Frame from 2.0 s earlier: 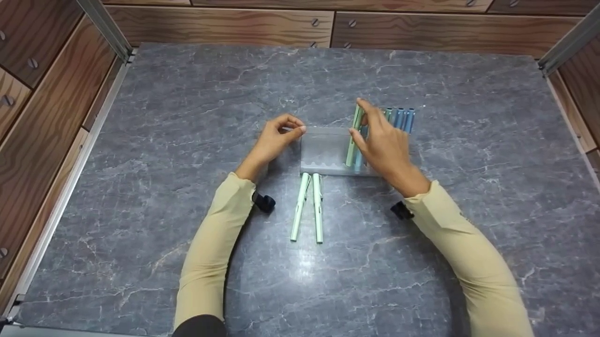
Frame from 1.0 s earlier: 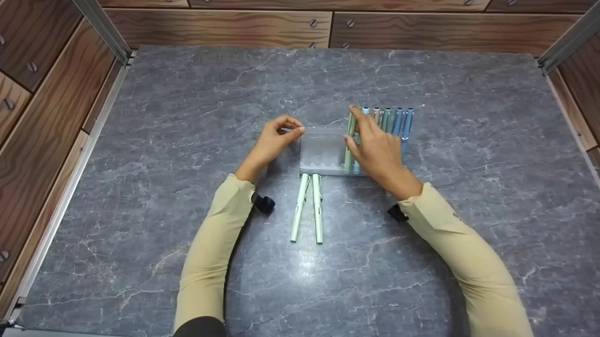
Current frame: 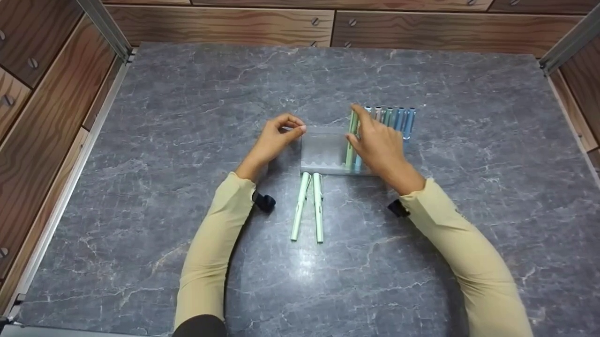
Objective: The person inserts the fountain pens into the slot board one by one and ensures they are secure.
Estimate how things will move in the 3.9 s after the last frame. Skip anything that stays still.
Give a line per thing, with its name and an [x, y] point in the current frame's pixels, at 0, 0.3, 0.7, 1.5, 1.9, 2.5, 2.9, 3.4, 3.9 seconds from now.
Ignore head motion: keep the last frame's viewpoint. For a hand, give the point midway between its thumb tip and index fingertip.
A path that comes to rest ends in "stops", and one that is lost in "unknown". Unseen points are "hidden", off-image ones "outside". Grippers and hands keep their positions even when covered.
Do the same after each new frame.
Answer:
right hand: [356, 126] [356, 127] [353, 137] [340, 166] [332, 178] [325, 187] stops

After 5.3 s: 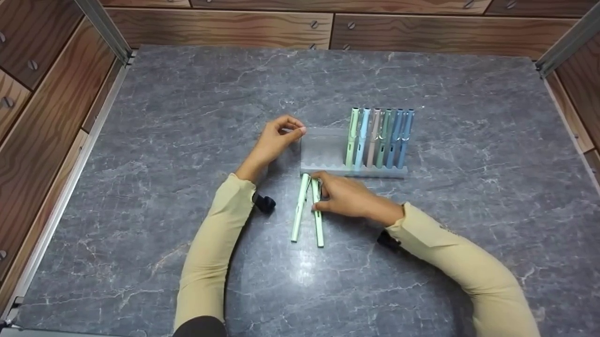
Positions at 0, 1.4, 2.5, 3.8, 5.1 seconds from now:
light green fountain pen: [318, 213] [322, 214] [330, 201] [339, 156] [342, 137]
right hand: [319, 195] [321, 195] [329, 180] [343, 138] [350, 124]

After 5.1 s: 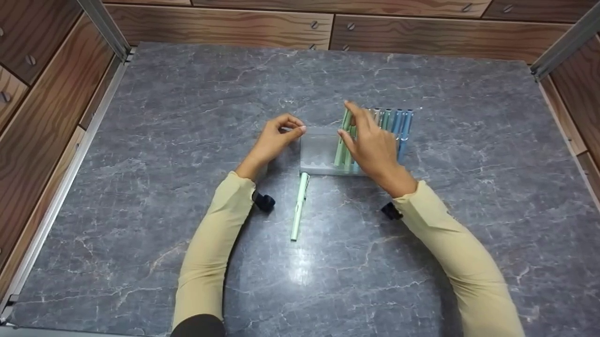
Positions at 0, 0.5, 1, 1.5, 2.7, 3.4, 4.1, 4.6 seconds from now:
right hand: [349, 124] [345, 131] [345, 130] [347, 129] [344, 129] [332, 150] [321, 170] [315, 185]

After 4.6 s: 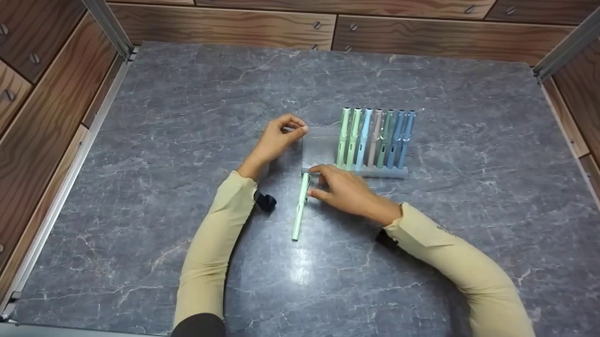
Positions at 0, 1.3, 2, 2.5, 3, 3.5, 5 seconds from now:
light green fountain pen: [301, 206] [303, 209] [300, 211] [299, 211] [300, 213] [301, 212] [324, 173]
right hand: [316, 185] [311, 190] [307, 190] [305, 191] [303, 192] [303, 192] [329, 152]

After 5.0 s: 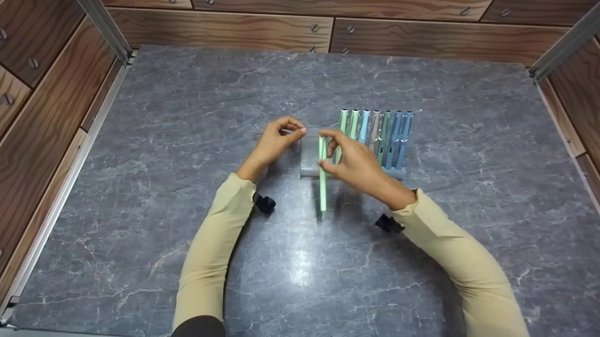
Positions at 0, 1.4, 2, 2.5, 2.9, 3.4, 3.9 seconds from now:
light green fountain pen: [322, 174] [334, 137] [332, 139] stops
right hand: [327, 153] [341, 122] [338, 127] stops

